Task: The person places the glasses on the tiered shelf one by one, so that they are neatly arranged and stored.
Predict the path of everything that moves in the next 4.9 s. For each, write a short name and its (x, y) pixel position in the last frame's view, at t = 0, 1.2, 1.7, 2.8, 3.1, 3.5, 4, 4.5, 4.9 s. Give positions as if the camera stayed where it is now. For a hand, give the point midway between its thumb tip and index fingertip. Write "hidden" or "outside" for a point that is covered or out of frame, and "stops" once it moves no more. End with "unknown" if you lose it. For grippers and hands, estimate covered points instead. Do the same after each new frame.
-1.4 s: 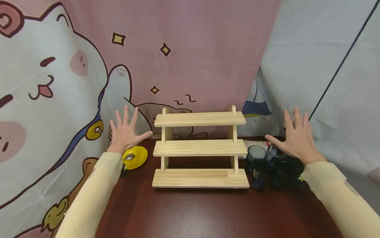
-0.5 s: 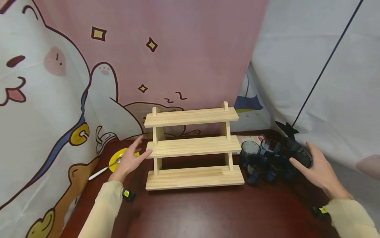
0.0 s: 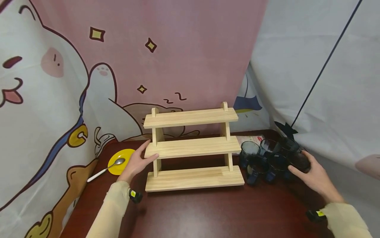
smoky translucent drinking glass: (296, 166) (300, 168) (307, 165) (265, 133) (238, 127) (210, 117) (192, 110) (185, 108) (181, 107)
right hand: (303, 159) (305, 162) (314, 158) (270, 123) (241, 117) (213, 108) (194, 101) (184, 99) (182, 96)

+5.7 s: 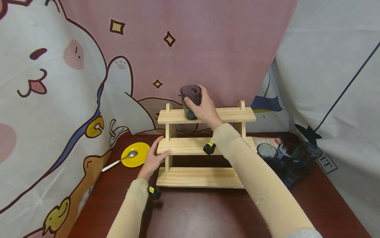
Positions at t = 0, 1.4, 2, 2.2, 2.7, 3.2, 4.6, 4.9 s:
right hand: (195, 91) (245, 125) (273, 135) (281, 139) (300, 154) (304, 164) (300, 170) (302, 171)

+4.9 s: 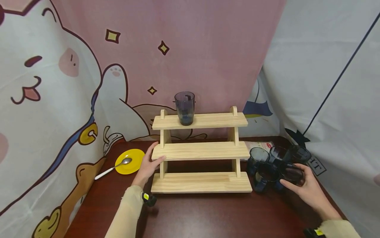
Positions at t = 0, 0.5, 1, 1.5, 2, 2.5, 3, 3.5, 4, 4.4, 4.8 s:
smoky translucent drinking glass: (287, 177) (288, 177) (294, 178) (305, 171) (298, 157) (272, 142) (247, 128) (231, 114) (224, 110) (220, 108) (218, 107)
right hand: (292, 173) (295, 172) (300, 171) (309, 164) (305, 146) (278, 132) (253, 118) (237, 105) (228, 100) (225, 97) (223, 97)

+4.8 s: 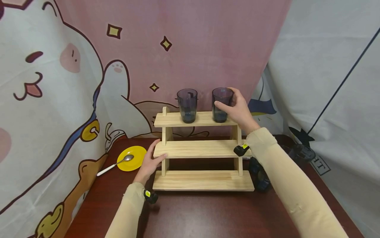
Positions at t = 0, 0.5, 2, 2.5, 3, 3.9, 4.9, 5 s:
right hand: (226, 94) (225, 94) (270, 119) (277, 144) (280, 166) (275, 171) stops

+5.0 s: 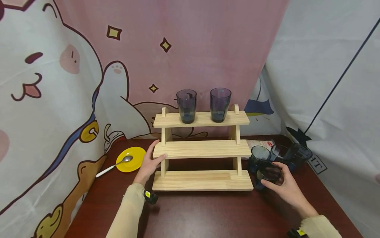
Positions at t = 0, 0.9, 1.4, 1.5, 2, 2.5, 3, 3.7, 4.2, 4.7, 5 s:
smoky translucent drinking glass: (267, 176) (268, 176) (270, 176) (271, 176) (277, 175) (271, 170) (254, 162) (227, 151) (212, 143) (200, 140) (198, 138)
right hand: (272, 171) (273, 171) (275, 171) (276, 171) (282, 168) (277, 162) (259, 155) (232, 143) (215, 136) (203, 133) (200, 131)

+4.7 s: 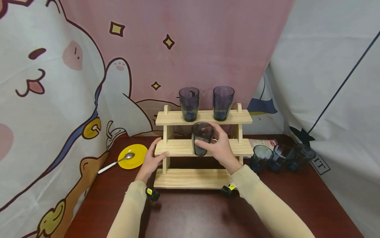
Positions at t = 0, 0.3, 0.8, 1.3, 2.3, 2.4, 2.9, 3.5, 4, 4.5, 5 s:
smoky translucent drinking glass: (202, 138) (200, 137) (195, 136) (192, 136) stops
right hand: (205, 131) (202, 130) (197, 129) (194, 129) (198, 133) (201, 136) (224, 146) (260, 150) (297, 149) (318, 148) (316, 150)

